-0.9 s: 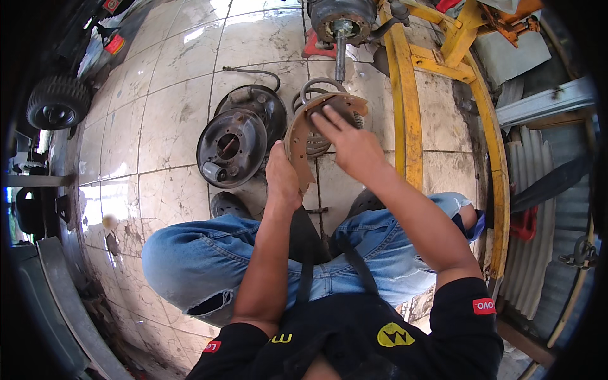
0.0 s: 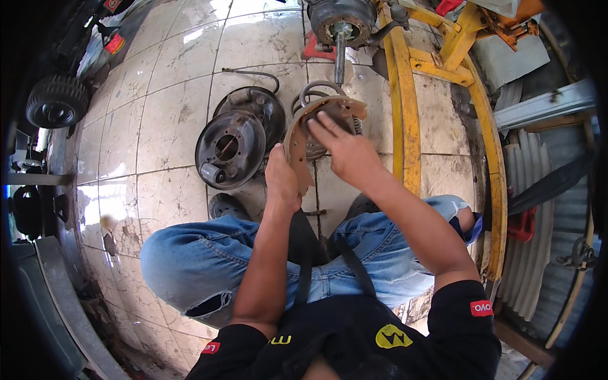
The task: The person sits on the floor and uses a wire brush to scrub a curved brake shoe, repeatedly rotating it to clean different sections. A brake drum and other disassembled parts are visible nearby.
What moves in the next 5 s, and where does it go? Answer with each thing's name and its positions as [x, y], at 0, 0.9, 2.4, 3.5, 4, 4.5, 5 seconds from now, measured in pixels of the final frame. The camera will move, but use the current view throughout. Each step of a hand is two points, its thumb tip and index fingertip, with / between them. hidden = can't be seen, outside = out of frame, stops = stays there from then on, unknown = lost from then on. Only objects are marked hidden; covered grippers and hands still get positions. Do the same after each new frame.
curved rusty brake shoe: [297, 131] [306, 126] [313, 126] stops
dark sandpaper piece: [334, 116] [362, 110] [375, 107] [376, 107] [374, 106] [375, 105] [383, 102]
left hand: [276, 143]/[296, 144] [282, 148]/[300, 146] [293, 147]/[310, 152] stops
right hand: [340, 149]/[315, 119] [353, 137]/[343, 107] [364, 128]/[353, 104] [367, 131]/[352, 106] [364, 130]/[351, 107] [364, 131]/[351, 107] [372, 125]/[365, 98]

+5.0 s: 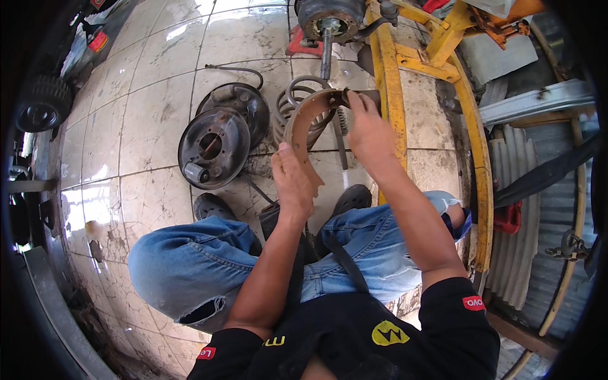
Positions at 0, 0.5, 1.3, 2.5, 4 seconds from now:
dark sandpaper piece: [371, 99] [361, 103] [361, 102] [369, 103] [356, 105]
right hand: [359, 122]/[353, 94] [345, 123]/[337, 98] [350, 123]/[342, 100] stops

